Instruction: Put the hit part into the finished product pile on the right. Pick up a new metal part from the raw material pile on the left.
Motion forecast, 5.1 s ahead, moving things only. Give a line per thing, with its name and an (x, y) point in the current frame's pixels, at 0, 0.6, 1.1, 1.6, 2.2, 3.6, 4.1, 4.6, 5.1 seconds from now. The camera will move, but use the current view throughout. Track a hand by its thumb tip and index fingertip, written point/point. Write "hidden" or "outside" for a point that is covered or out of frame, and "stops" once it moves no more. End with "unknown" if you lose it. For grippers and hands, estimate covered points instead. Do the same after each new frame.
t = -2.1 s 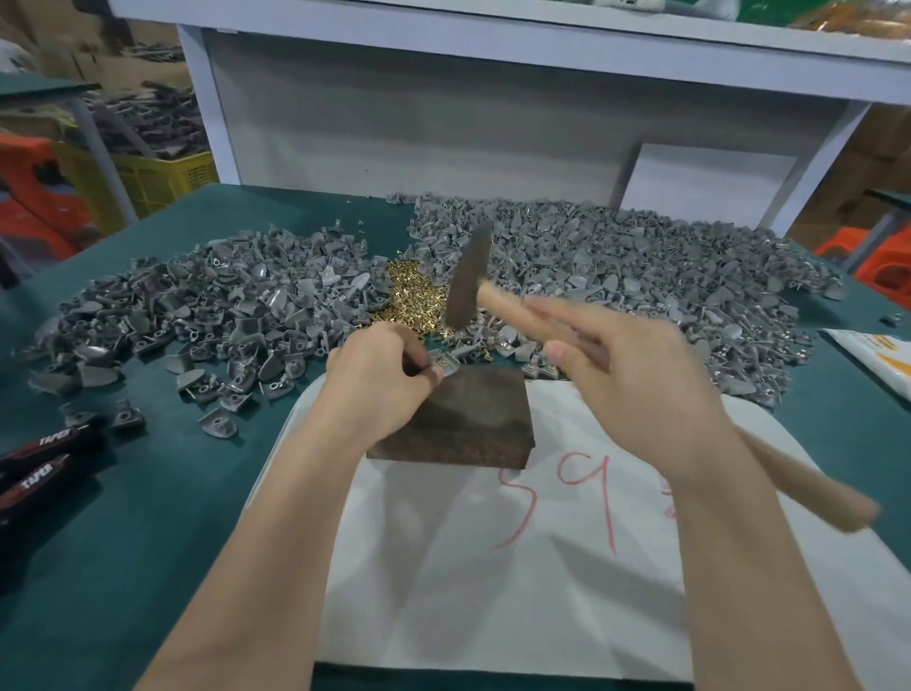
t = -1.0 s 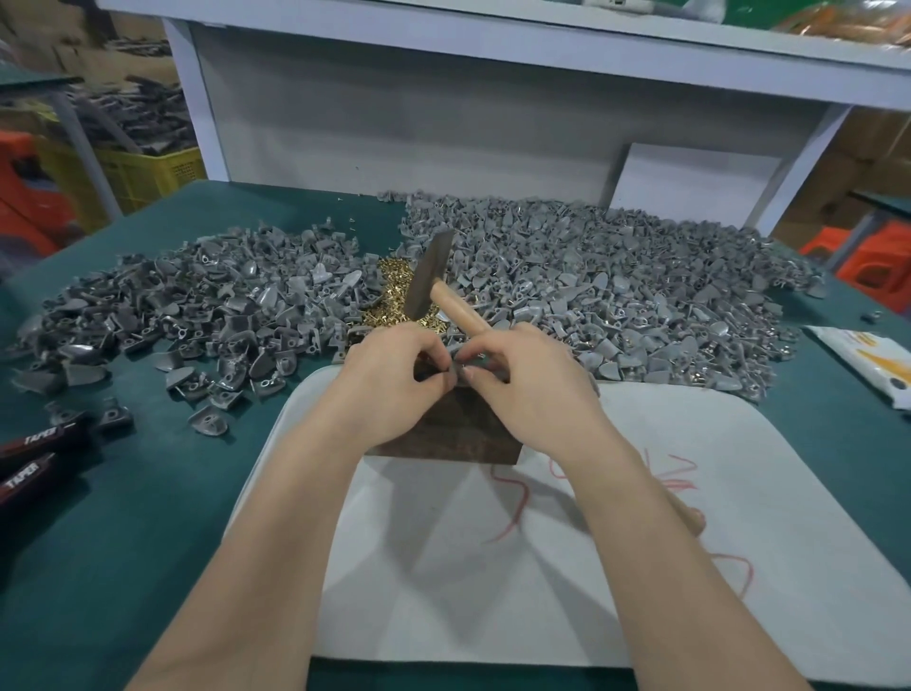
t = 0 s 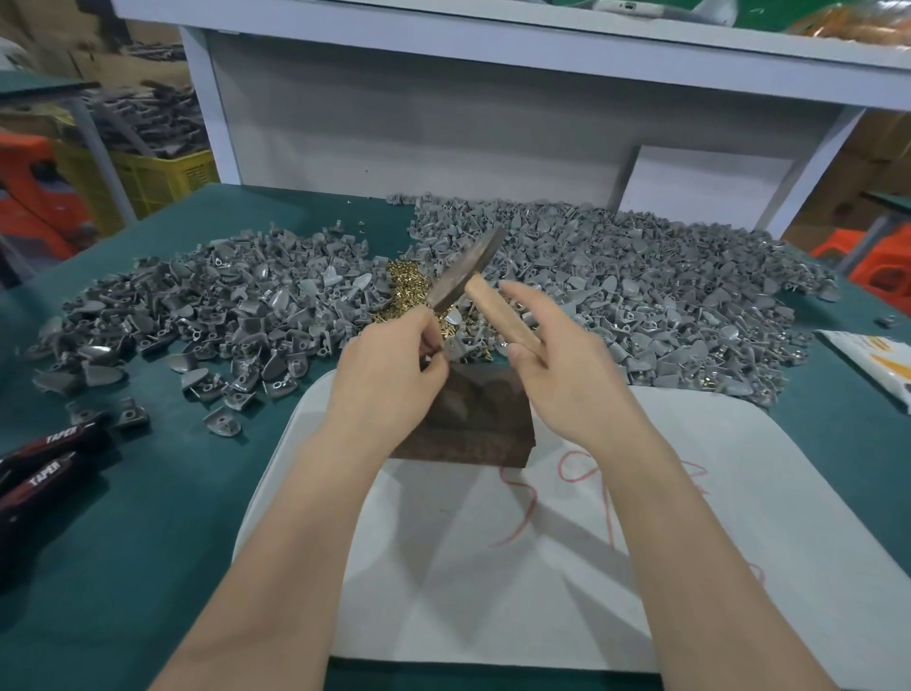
hammer with wooden handle: (501, 316) (480, 338) (496, 345) (537, 338) (561, 321) (547, 345) (559, 345) (562, 347) (567, 347)
small gray metal part: (434, 350) (431, 352) (431, 354) (439, 359) (449, 365) (452, 357) (461, 361) (494, 378) (451, 341)
left hand: (439, 351)/(439, 346) (414, 342)/(418, 341) (423, 349)/(416, 346) (466, 362)/(444, 368) (477, 365)/(451, 353) (442, 352)/(448, 340) (445, 355)/(460, 353) (502, 380)/(480, 345) (449, 339)/(457, 330)
right hand: (513, 344)/(495, 282) (496, 364)/(470, 297) (516, 382)/(497, 318) (553, 372)/(532, 317) (578, 360)/(559, 294) (567, 380)/(540, 326) (577, 378)/(554, 321) (581, 376)/(555, 323) (586, 376)/(560, 322)

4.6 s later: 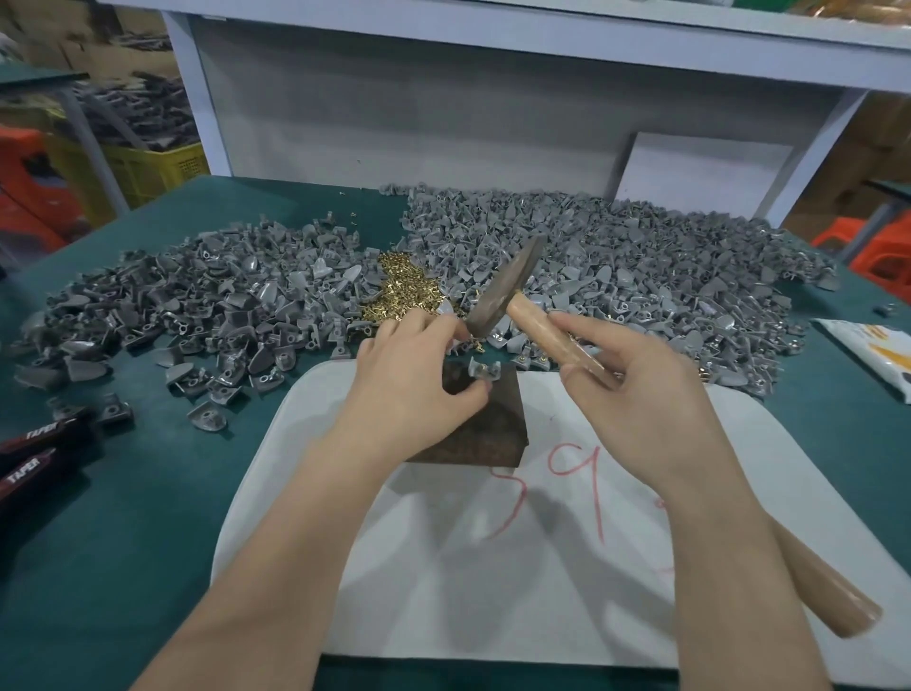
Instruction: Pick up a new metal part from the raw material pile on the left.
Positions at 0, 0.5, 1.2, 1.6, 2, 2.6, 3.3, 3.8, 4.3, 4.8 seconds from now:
hammer with wooden handle: (549, 338) (556, 338) (545, 345) (543, 345) (542, 338) (539, 338) (536, 336) (545, 364) (541, 391) (541, 391)
small gray metal part: (483, 370) (439, 333) (430, 362) (438, 362) (436, 368) (437, 374) (436, 372) (435, 366) (436, 367) (447, 367)
left hand: (490, 372)/(469, 337) (436, 331)/(445, 322) (419, 331)/(426, 340) (435, 334)/(444, 336) (427, 343)/(444, 348) (425, 349)/(445, 357) (421, 348)/(439, 356) (419, 341)/(436, 343) (434, 367)/(428, 365) (438, 360)/(441, 360)
right hand: (571, 368)/(543, 313) (576, 367)/(549, 312) (563, 371)/(534, 320) (561, 374)/(532, 322) (561, 371)/(532, 314) (556, 372)/(533, 305) (555, 367)/(528, 309) (548, 378)/(542, 349) (466, 354)/(461, 342) (481, 346)/(483, 353)

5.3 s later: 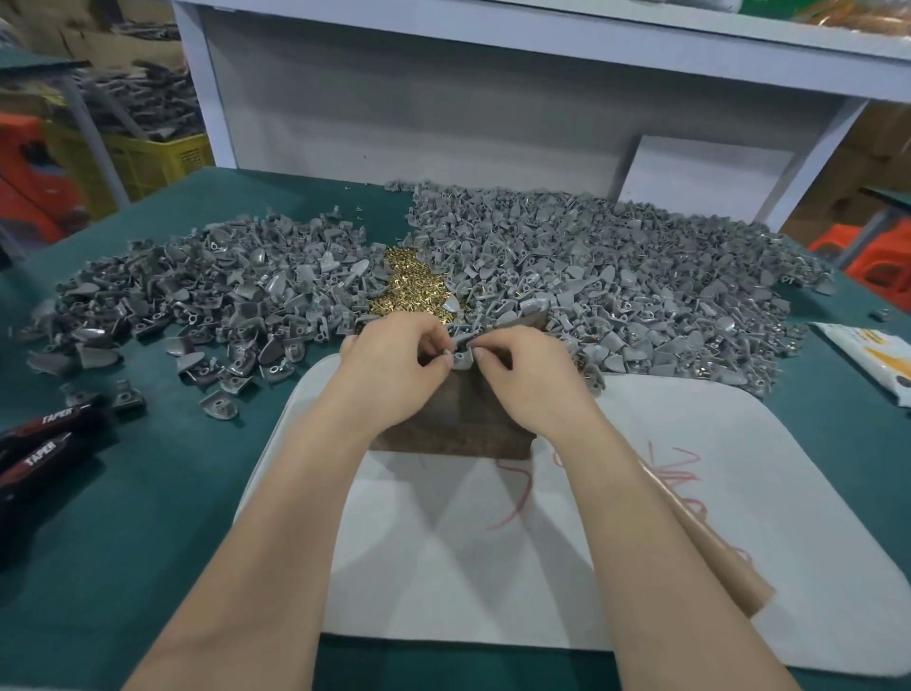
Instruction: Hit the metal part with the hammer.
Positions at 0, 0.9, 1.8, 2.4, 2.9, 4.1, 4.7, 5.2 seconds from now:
small gray metal part: (461, 360) (389, 272) (480, 364) (482, 361) (473, 363) hidden (480, 361) (474, 362)
left hand: (451, 348)/(454, 350) (374, 274)/(377, 273) (473, 351)/(475, 350) (479, 328)/(480, 330) (471, 355)/(471, 357) (458, 357)/(464, 357) (469, 356)/(471, 363) (468, 355)/(469, 362)
right hand: (476, 347)/(462, 342) (429, 322)/(430, 313) (508, 330)/(504, 324) (485, 328)/(479, 319) (481, 350)/(475, 352) (488, 331)/(473, 318) (488, 344)/(475, 342) (480, 349)/(474, 348)

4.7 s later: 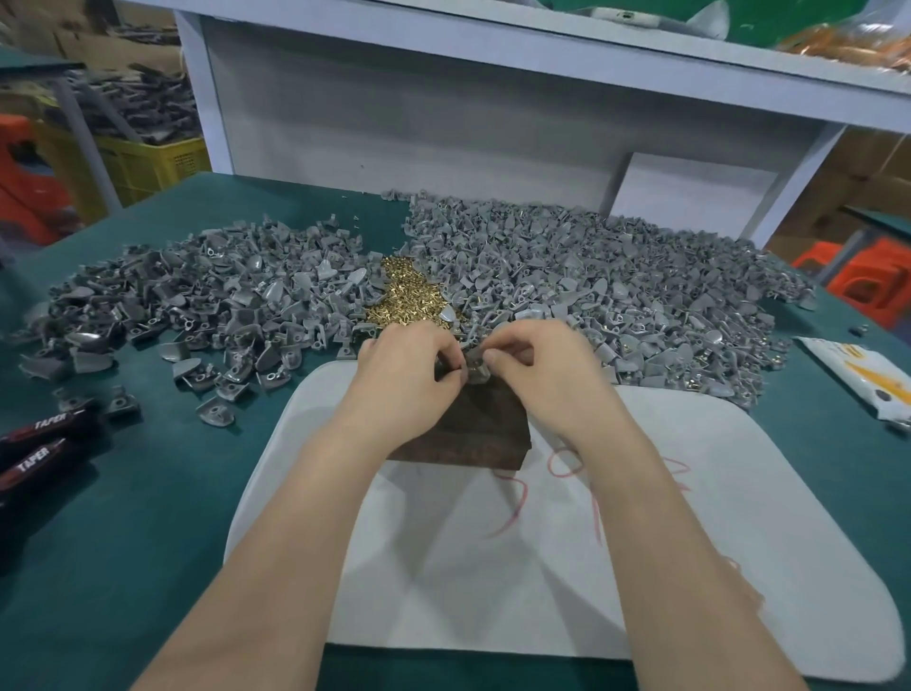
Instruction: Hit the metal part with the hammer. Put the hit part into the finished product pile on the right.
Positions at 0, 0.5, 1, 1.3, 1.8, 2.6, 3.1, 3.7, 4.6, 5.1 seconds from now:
hammer with wooden handle: (552, 400) (552, 400) (552, 400) (552, 400) (552, 400) (554, 327) (565, 312) (550, 313) (555, 394) (555, 394)
small gray metal part: (477, 370) (470, 371) (470, 373) (471, 374) (471, 373) (461, 365) (461, 364) (456, 364) (469, 347) hidden
left hand: (466, 366)/(468, 372) (465, 365)/(466, 371) (466, 363)/(466, 371) (466, 363)/(466, 371) (465, 367)/(465, 374) (450, 360)/(448, 368) (450, 363)/(448, 372) (449, 360)/(444, 375) (452, 341)/(459, 338) (317, 256)/(302, 225)
right hand: (484, 354)/(472, 352) (477, 359)/(471, 358) (476, 360)/(473, 362) (479, 363)/(474, 366) (478, 357)/(473, 360) (557, 346)/(546, 289) (556, 351)/(531, 277) (552, 350)/(540, 260) (483, 342)/(484, 315) (382, 309)/(373, 292)

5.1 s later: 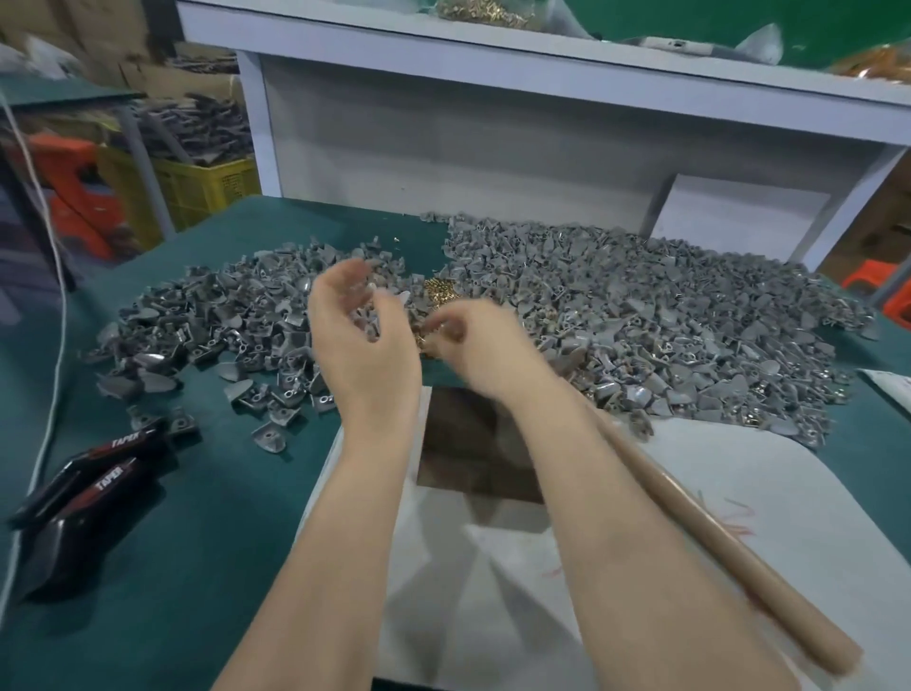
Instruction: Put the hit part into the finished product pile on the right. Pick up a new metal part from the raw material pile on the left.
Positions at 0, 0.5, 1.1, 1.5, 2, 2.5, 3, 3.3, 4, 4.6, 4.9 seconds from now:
small gray metal part: hidden hidden (418, 300) (404, 297) (447, 311) (434, 303) (507, 371) (532, 405) (526, 405) stops
left hand: (378, 288)/(365, 258) (373, 302)/(364, 273) (402, 304)/(411, 301) (382, 302)/(388, 295) (429, 309)/(440, 304) (413, 297)/(424, 293) (506, 361)/(520, 364) (524, 394)/(532, 396) (520, 400)/(523, 400) (518, 396)/(523, 403) (519, 395)/(519, 395)
right hand: (432, 336)/(422, 318) (413, 331)/(415, 338) (474, 340)/(463, 336) (454, 360)/(456, 345) (478, 328)/(462, 336) (477, 324)/(469, 317) (558, 338)/(534, 336) (558, 375)/(553, 368) (526, 393)/(524, 396) (532, 389)/(529, 397) (537, 384)/(529, 384)

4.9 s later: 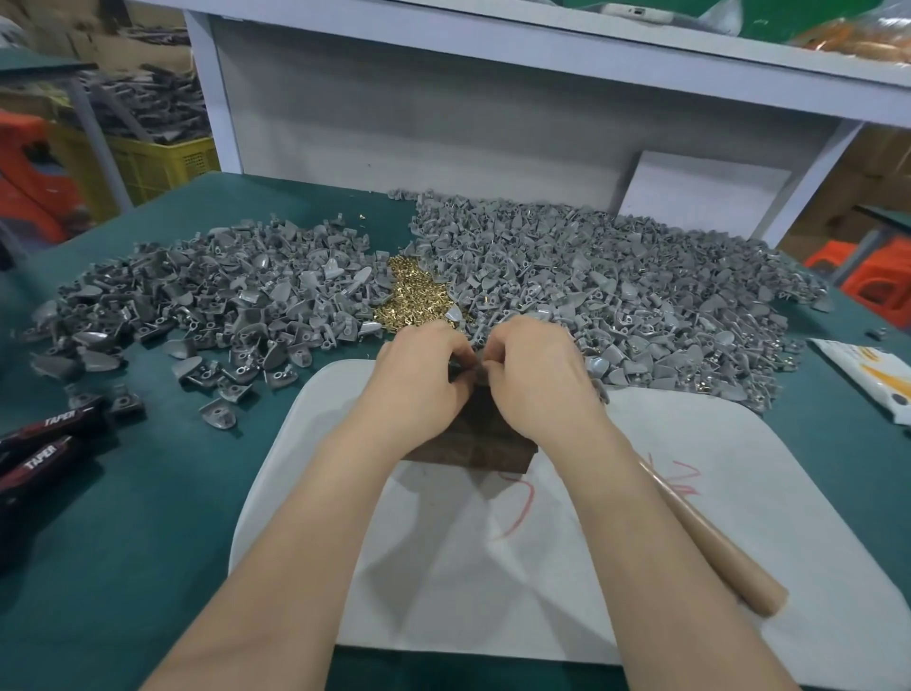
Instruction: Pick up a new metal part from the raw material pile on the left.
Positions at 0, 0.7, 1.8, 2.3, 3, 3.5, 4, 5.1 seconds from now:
hammer with wooden handle: (562, 403) (562, 403) (562, 403) (562, 403) (562, 403) (572, 334) (548, 338) (548, 376)
small gray metal part: (480, 373) (478, 374) (482, 377) (480, 375) (485, 373) (470, 365) (469, 364) (466, 356)
left hand: (475, 366)/(475, 366) (471, 368)/(474, 373) (471, 365)/(472, 370) (472, 365)/(473, 368) (473, 369)/(472, 374) (457, 360)/(456, 366) (458, 362)/(452, 373) (456, 348)/(459, 351)
right hand: (492, 354)/(485, 355) (487, 363)/(475, 358) (488, 361)/(480, 363) (487, 359)/(481, 364) (524, 344)/(512, 351) (568, 353)/(568, 326) (549, 351)/(523, 280) (529, 358)/(541, 358)

